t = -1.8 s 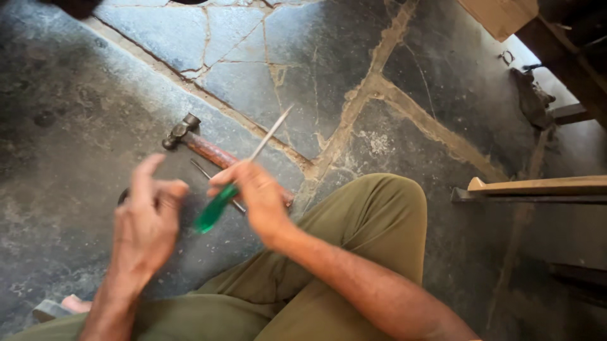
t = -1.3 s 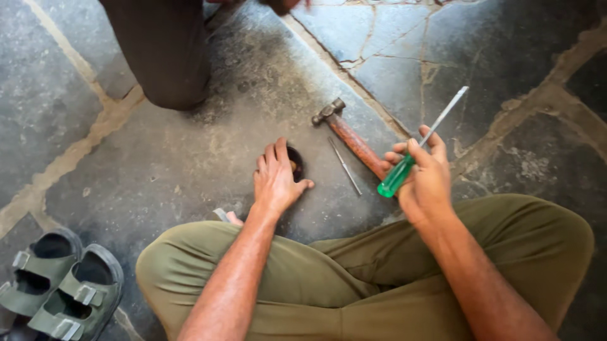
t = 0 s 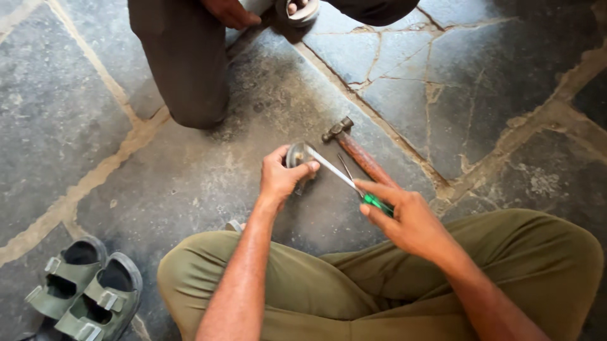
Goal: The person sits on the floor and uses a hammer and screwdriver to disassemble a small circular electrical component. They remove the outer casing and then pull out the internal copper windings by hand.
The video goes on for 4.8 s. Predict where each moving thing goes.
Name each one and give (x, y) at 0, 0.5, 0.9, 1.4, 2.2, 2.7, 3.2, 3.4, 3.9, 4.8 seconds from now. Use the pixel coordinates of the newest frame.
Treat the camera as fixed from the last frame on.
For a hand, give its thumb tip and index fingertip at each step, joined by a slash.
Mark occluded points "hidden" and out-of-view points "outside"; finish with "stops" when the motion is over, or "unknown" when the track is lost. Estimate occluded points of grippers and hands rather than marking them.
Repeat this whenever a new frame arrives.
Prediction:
green-handled screwdriver: (355, 187) (347, 193) (345, 197) (351, 206) (349, 210) (351, 206) (348, 201) (350, 207) (352, 206) (344, 199)
right hand: (362, 207)/(357, 179) (357, 214)/(349, 191) (356, 212)/(344, 196) (361, 205)/(344, 207) (353, 216)/(342, 201) (356, 213)/(349, 199) (356, 221)/(351, 195) (360, 214)/(346, 203) (358, 214)/(351, 195) (356, 222)/(350, 200)

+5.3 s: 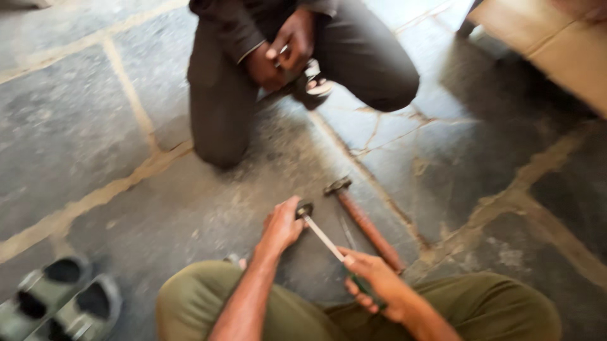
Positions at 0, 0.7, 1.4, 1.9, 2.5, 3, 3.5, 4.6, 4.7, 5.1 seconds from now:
green-handled screwdriver: (340, 257) (337, 250) (335, 253) (336, 245) (341, 248) (347, 245) (351, 227) stops
right hand: (348, 264)/(338, 251) (346, 274)/(339, 250) (341, 268)/(338, 247) (345, 272)/(342, 248) (350, 269)/(350, 246) (361, 254)/(361, 239) (379, 232)/(379, 230) (383, 234)/(380, 234) (384, 235)/(384, 227) (388, 235)/(383, 233)

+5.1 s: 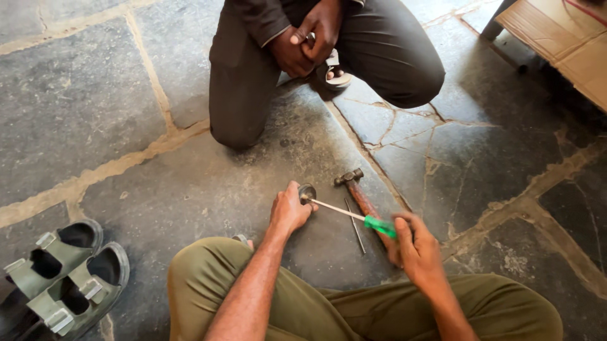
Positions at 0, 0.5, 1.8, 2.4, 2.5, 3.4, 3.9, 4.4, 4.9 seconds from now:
green-handled screwdriver: (361, 218) (364, 215) (361, 218) (408, 198) (399, 204) stops
round metal electrical component: (306, 195) (307, 194) (308, 195) (310, 195) (314, 198) (330, 216) (322, 202) (318, 198) (316, 202)
left hand: (318, 205)/(301, 190) (318, 205)/(300, 189) (317, 206)/(300, 191) (320, 208)/(305, 191) (322, 211)/(308, 195) (329, 226)/(330, 213) (318, 206)/(320, 195) (320, 199)/(317, 186) (325, 196)/(311, 196)
right hand: (395, 230)/(390, 228) (391, 230)/(391, 218) (398, 227)/(393, 219) (421, 217)/(423, 209) (415, 221)/(419, 213) (337, 228)/(339, 227) (344, 231)/(349, 230) (361, 226)/(374, 209) (356, 220)/(366, 211)

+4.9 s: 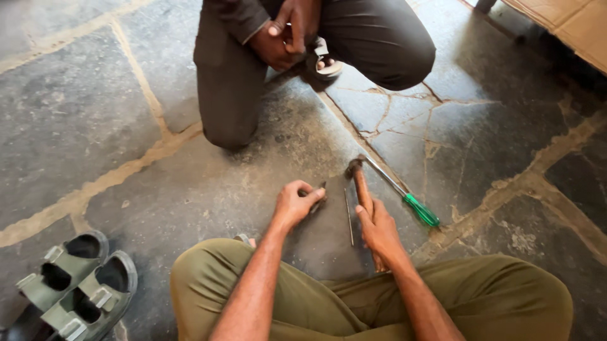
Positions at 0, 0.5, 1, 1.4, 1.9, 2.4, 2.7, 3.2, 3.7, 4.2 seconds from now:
wooden-handled ball-peen hammer: (366, 207) (366, 208) (347, 207) (366, 181) (361, 182) (359, 201) (356, 205) (363, 211) stops
round metal electrical component: (316, 195) (319, 195) (315, 184) (314, 184) (311, 183) (308, 181) (317, 182) (339, 172) (347, 189) (355, 204)
left hand: (324, 189)/(311, 189) (328, 190)/(320, 189) (317, 185)/(313, 184) (318, 185)/(317, 184) (314, 181)/(310, 185) (313, 179)/(308, 182) (319, 181)/(320, 185) (324, 179)/(336, 180) (336, 200)/(337, 192) (340, 220)/(349, 206)
right hand: (358, 210)/(367, 200) (356, 214)/(363, 204) (345, 224)/(358, 195) (365, 218)/(391, 186) (368, 215)/(390, 183) (365, 221)/(377, 194) (366, 227)/(376, 199) (364, 228)/(376, 202) (380, 197)/(375, 191) (366, 208)/(365, 199)

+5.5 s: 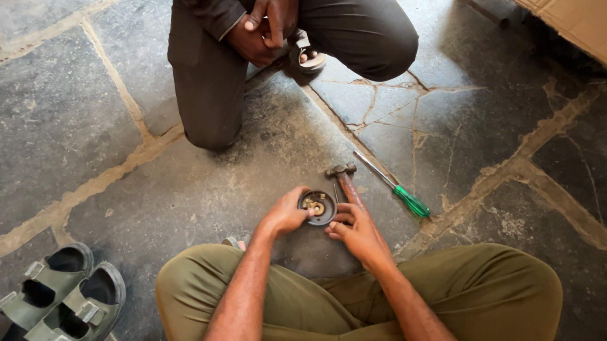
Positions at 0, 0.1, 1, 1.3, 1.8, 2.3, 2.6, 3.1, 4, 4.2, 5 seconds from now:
green-handled screwdriver: (393, 186) (393, 186) (332, 197) (308, 208) (332, 282) (364, 242) (369, 254) (384, 270) (347, 247) stops
round metal electrical component: (318, 207) (313, 208) (300, 218) (300, 218) (300, 218) (300, 218) (300, 218) (300, 218) (310, 212) (309, 210) (311, 206)
left hand: (318, 210)/(311, 185) (313, 212)/(307, 186) (303, 166)/(314, 170) (298, 168)/(308, 171) (278, 165)/(290, 163) (346, 245)/(350, 234) (343, 253)/(359, 244) (346, 258)/(347, 254) (313, 216)/(298, 193) (313, 203)/(300, 197) (307, 190)/(298, 189)
right hand: (335, 222)/(338, 205) (343, 216)/(345, 201) (344, 210)/(349, 197) (314, 225)/(308, 216) (329, 288)/(330, 260) (379, 255)/(380, 229) (384, 266)/(379, 236) (395, 288)/(396, 255) (362, 268)/(355, 250) (359, 268)/(352, 247) (350, 254)/(348, 239)

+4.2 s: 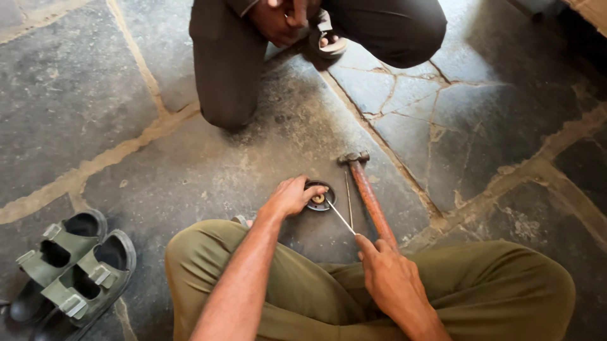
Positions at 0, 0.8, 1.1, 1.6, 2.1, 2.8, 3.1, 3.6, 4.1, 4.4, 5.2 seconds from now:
green-handled screwdriver: (353, 232) (354, 231) (353, 230) (349, 236) (345, 238) (349, 227) (352, 225) (338, 229) (340, 226) (339, 232) (334, 236)
round metal electrical component: (319, 196) (321, 193) (320, 192) (320, 193) (320, 186) (330, 181) (335, 179) (305, 175) stops
left hand: (323, 189)/(309, 184) (317, 176)/(309, 175) (315, 176)/(308, 174) (316, 173)/(307, 174) (321, 182)/(304, 159) (321, 171)/(319, 164) (325, 161)/(325, 160) (268, 146)/(295, 155) (261, 150)/(296, 148) (281, 149)/(302, 146) (281, 144)/(302, 151)
right hand: (364, 256)/(359, 236) (357, 241)/(356, 227) (358, 242)/(355, 227) (351, 244)/(352, 225) (348, 247)/(348, 229) (349, 239)/(348, 224) (353, 236)/(351, 221) (346, 240)/(336, 223) (347, 239)/(340, 217) (343, 250)/(338, 225) (337, 251)/(336, 228)

